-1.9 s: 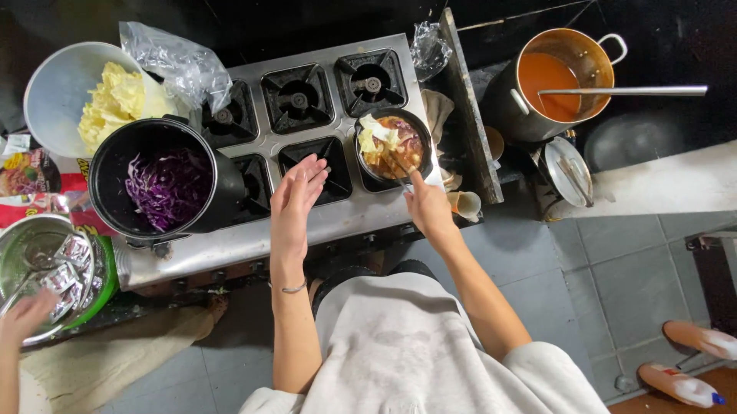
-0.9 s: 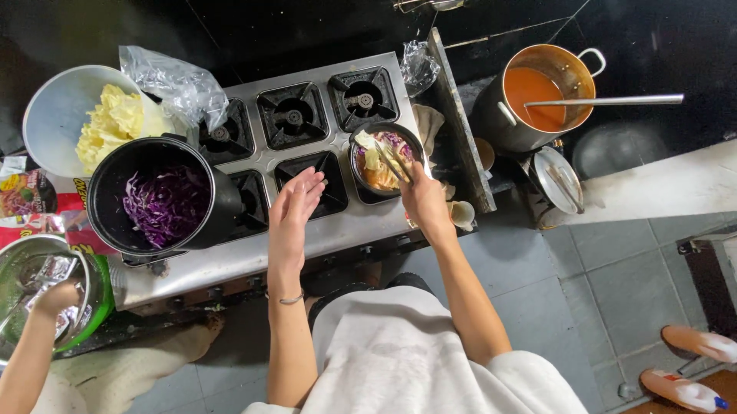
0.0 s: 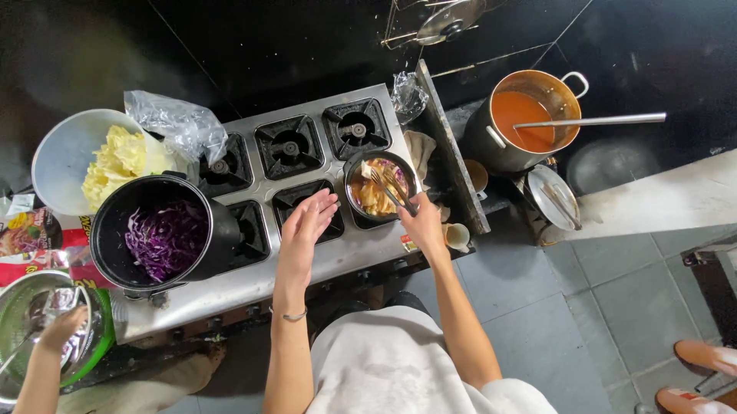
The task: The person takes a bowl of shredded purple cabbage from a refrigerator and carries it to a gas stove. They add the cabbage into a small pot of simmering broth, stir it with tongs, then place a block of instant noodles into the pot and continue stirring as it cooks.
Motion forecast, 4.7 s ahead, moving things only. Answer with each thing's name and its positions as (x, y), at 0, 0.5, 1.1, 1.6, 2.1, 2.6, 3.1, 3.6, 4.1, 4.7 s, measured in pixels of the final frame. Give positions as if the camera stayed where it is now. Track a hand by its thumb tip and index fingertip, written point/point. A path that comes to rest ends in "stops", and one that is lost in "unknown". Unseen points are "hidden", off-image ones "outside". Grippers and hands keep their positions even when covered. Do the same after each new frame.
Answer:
metal tongs: (398, 193) (389, 192) (410, 191) (390, 174) (383, 187) (378, 194) (387, 191) (375, 227) (385, 241) (426, 260)
left hand: (312, 201)/(326, 191) (307, 207)/(321, 196) (303, 208)/(318, 196) (285, 212)/(299, 200) (300, 208)/(315, 197) (312, 211)/(327, 201) (311, 221)/(328, 214) (340, 252)/(355, 251) (397, 286)/(407, 286) (408, 282)/(419, 283)
right hand: (399, 208)/(413, 202) (392, 204)/(407, 199) (422, 206)/(428, 197) (405, 176)/(404, 176) (397, 216)/(391, 198) (378, 219)/(380, 201) (390, 227)/(393, 207) (379, 256)/(390, 241) (388, 265)/(397, 248) (418, 286)/(446, 280)

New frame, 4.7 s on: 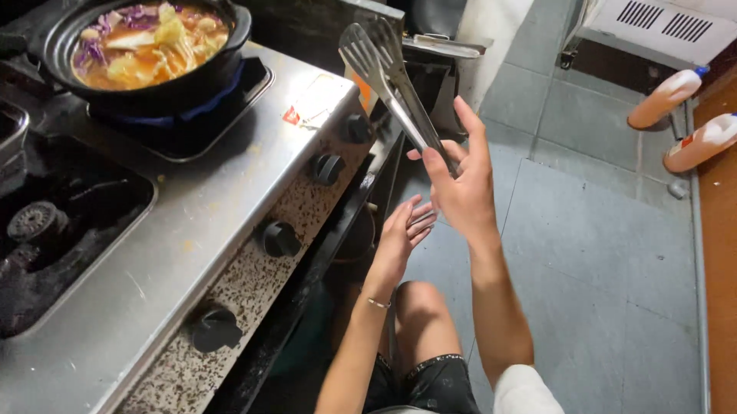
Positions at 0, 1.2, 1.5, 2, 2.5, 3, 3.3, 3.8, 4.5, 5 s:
metal tongs: (403, 101) (516, 60) (513, 74) (558, 11) outside outside outside outside outside outside
left hand: (407, 205)/(421, 199) (434, 92)/(420, 75) (419, 128)/(425, 122) (449, 82)/(458, 89) unknown
right hand: (427, 154)/(458, 104) (520, 99)/(539, 79) (523, 118)/(542, 114) (568, 36)/(561, 66) outside outside outside outside outside outside

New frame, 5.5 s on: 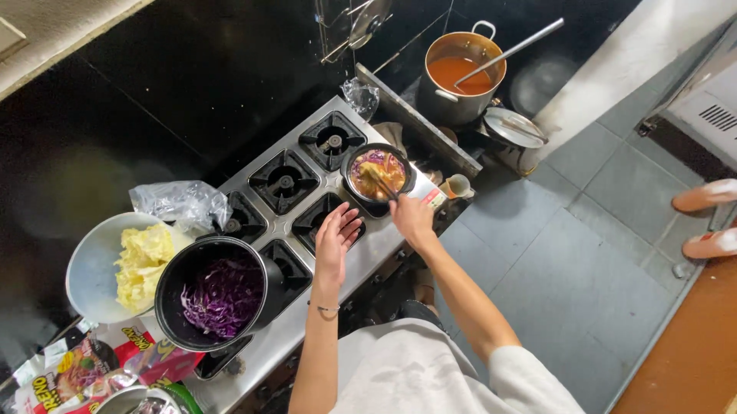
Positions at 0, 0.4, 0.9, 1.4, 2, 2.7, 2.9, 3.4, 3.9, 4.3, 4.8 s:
metal tongs: (385, 187) (406, 192) (394, 206) (394, 202) (408, 197) (421, 203) (407, 199) (425, 186) (415, 201) (404, 187) (435, 185)
left hand: (336, 216)/(347, 205) (345, 221)/(355, 211) (379, 208)/(387, 200) (430, 203)/(435, 195) (429, 216)/(433, 205) (380, 223)/(385, 211) (348, 224)/(355, 211) (330, 224)/(341, 213) (328, 223)/(338, 210) (319, 229)/(329, 216) (319, 233)/(328, 220)
right hand: (391, 203)/(404, 207) (409, 206)/(420, 211) (399, 216)/(410, 220) (416, 228)/(422, 224) (429, 231)/(436, 221) (430, 222)/(435, 212) (414, 219)/(420, 214) (430, 203)/(433, 192) (423, 215)/(428, 206) (412, 205)/(417, 190) (443, 200)/(447, 196)

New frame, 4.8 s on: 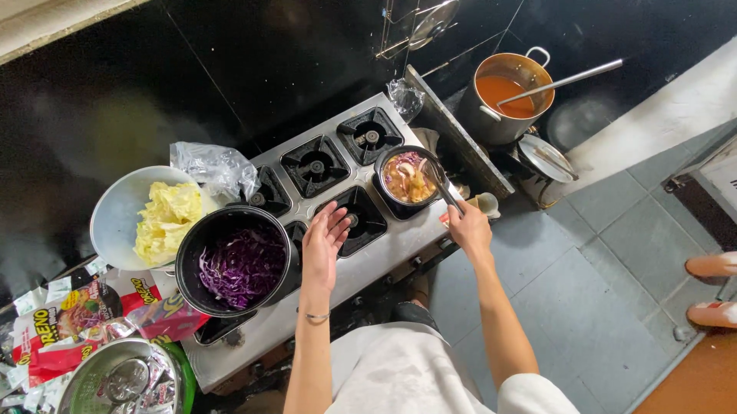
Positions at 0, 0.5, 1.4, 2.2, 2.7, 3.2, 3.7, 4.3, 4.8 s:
metal tongs: (443, 191) (423, 189) (435, 187) (413, 175) (428, 182) (428, 189) (446, 194) (427, 203) (427, 180)
left hand: (322, 216)/(333, 204) (322, 215)/(333, 203) (318, 211)/(329, 198) (306, 215)/(316, 203) (308, 215)/(318, 203) (322, 224)/(332, 212) (330, 227)/(341, 216) (329, 232)/(340, 221) (310, 234)/(321, 222)
right hand: (449, 207)/(453, 204) (426, 209)/(435, 202) (446, 200)/(454, 197) (425, 187)/(428, 190) (440, 201)/(443, 194) (437, 202)/(446, 196) (455, 214)/(458, 206) (438, 220)/(441, 211) (445, 190)/(445, 187)

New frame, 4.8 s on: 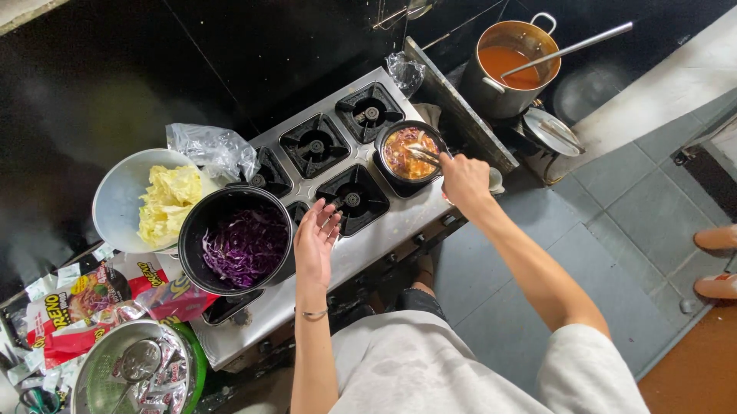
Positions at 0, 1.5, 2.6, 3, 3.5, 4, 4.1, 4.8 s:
metal tongs: (428, 156) (413, 147) (427, 171) (435, 164) (457, 167) (433, 163) (434, 163) (444, 175)
left hand: (313, 213)/(322, 202) (326, 206)/(336, 195) (358, 189)/(366, 179) (385, 175)/(390, 166) (403, 174)/(405, 164) (404, 177)/(406, 168) stops
right hand: (447, 166)/(447, 163) (433, 162)/(434, 163) (443, 194)/(442, 174) (445, 181)/(450, 173) (468, 181)/(467, 164) (447, 182)/(451, 173) (450, 182)/(452, 174) (461, 189)/(458, 182)

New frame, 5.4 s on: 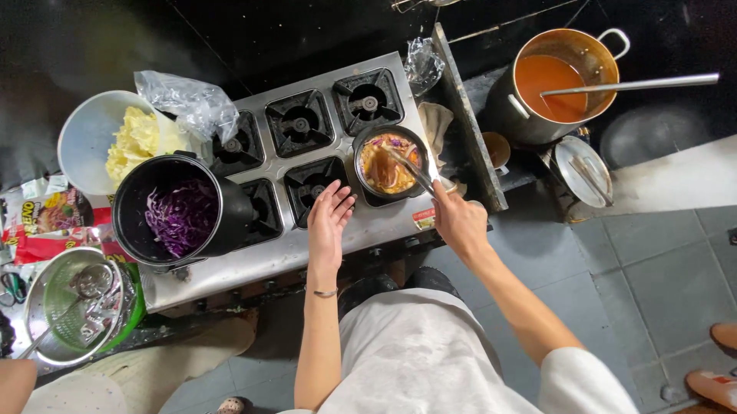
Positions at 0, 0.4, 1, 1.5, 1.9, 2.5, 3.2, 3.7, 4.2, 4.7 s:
metal tongs: (417, 174) (402, 181) (396, 161) (401, 162) (413, 174) (415, 187) (393, 213) (393, 220) (383, 188) (387, 180)
round instant noodle block: hidden hidden (260, 266) (260, 266) (260, 266) (260, 266) (254, 257) (276, 261) (274, 243) (286, 220)
left hand: (327, 194)/(339, 182) (326, 194)/(338, 182) (330, 191)/(341, 179) (346, 191)/(358, 181) (331, 191)/(343, 180) (288, 210)/(297, 204) (293, 255)/(257, 241) (308, 256)/(286, 240) (311, 230)/(305, 226) (320, 210)/(315, 207)
right hand: (435, 202)/(437, 182) (432, 202)/(423, 181) (417, 176)/(418, 169) (431, 166)/(435, 167) (430, 197)/(431, 184) (422, 213)/(417, 218) (391, 241)/(380, 238) (390, 245)/(395, 242) (385, 207)/(395, 212) (392, 204)/(402, 203)

